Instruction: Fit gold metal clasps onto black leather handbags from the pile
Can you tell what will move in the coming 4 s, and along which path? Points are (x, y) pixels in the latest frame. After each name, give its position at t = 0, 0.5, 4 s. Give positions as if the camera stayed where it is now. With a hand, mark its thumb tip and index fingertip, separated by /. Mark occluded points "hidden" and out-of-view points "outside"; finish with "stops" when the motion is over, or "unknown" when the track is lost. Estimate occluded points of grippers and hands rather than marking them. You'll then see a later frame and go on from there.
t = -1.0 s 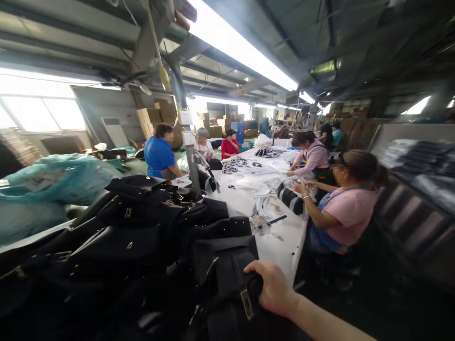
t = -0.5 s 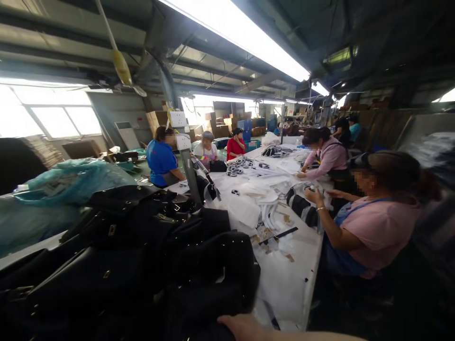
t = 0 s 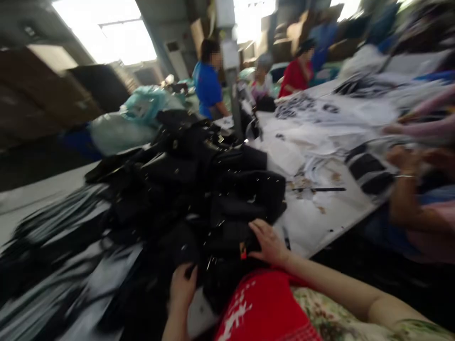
black leather handbag with gold clasp: (235, 237) (228, 229) (226, 238)
right hand: (251, 257)/(247, 229) (234, 253)/(230, 231) (238, 251)/(240, 252)

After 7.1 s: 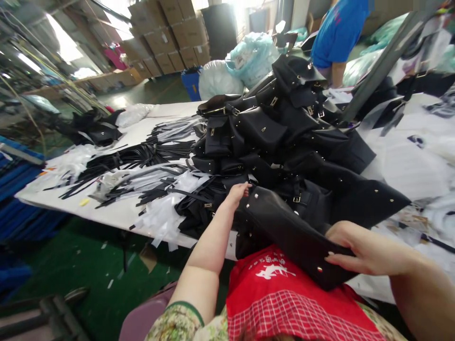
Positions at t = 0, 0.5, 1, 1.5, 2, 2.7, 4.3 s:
black leather handbag with gold clasp: (297, 232) (316, 262) (314, 256) (318, 257) (312, 258) (317, 259) (307, 253)
left hand: (252, 183)/(254, 188) (285, 205)/(285, 207) (272, 227)/(272, 221) (276, 227)/(270, 229) (255, 232)/(258, 231) (267, 237)/(262, 238) (265, 227)/(259, 230)

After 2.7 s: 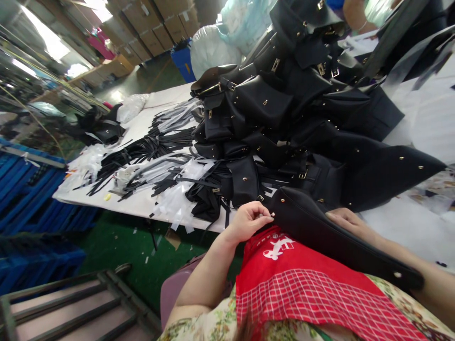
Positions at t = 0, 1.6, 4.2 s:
black leather handbag with gold clasp: (327, 235) (316, 229) (286, 213)
left hand: (272, 217)/(268, 218) (270, 208)/(265, 211) unknown
right hand: (325, 215)/(341, 232) (330, 219)/(350, 237) (288, 264)/(299, 255)

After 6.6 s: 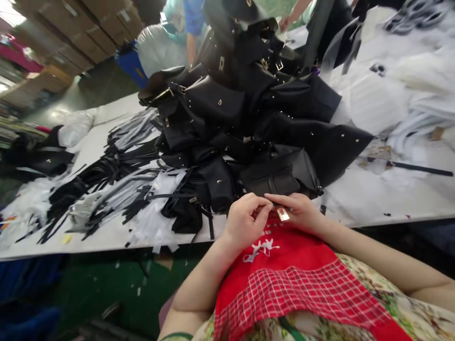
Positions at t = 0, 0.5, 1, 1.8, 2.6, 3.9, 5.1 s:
black leather handbag with gold clasp: (281, 178) (280, 179) (279, 179) (281, 178) (281, 178) (281, 173) (266, 169)
left hand: (270, 207)/(271, 211) (274, 219)/(268, 211) (267, 211)/(266, 211) stops
right hand: (275, 208)/(264, 197) (277, 211)/(261, 197) (273, 214)/(261, 194) (274, 215)/(262, 197) (270, 207)/(258, 198) (272, 187)/(262, 178) (254, 160)/(265, 163)

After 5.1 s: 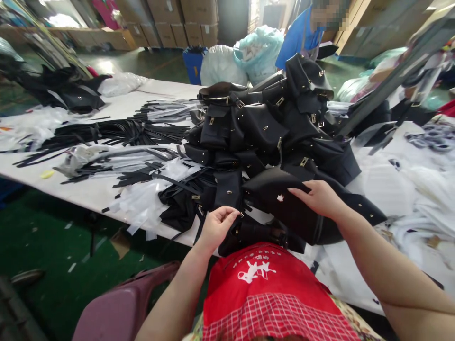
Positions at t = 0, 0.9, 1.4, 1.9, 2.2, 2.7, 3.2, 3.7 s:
black leather handbag with gold clasp: (295, 204) (307, 218) (308, 220) (304, 237) (309, 231) (337, 223) (320, 219) (301, 215)
right hand: (289, 191)/(294, 198) (292, 223)/(300, 230) (290, 227)/(297, 229) (308, 216)/(309, 226) (332, 204)/(327, 207) (356, 201)/(346, 197) unknown

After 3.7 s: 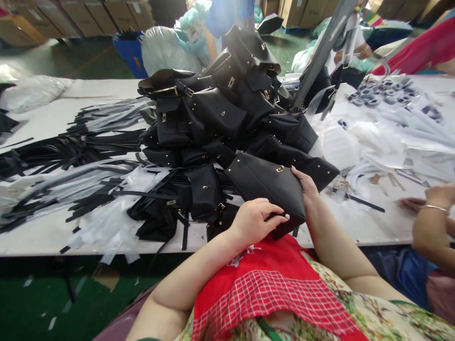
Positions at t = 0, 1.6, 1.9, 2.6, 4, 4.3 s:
black leather handbag with gold clasp: (269, 189) (297, 178) (292, 179) (231, 148) (221, 152) (222, 156)
left hand: (286, 217)/(284, 215) (233, 223)/(226, 219) (216, 222)/(218, 219) (198, 227)/(199, 228) (183, 223)/(185, 220) (180, 227)/(180, 223)
right hand: (291, 169)/(284, 171) (316, 171)/(311, 171) (317, 140)/(317, 140) (244, 145)/(247, 136) (223, 165)/(219, 163) (218, 195)/(221, 194)

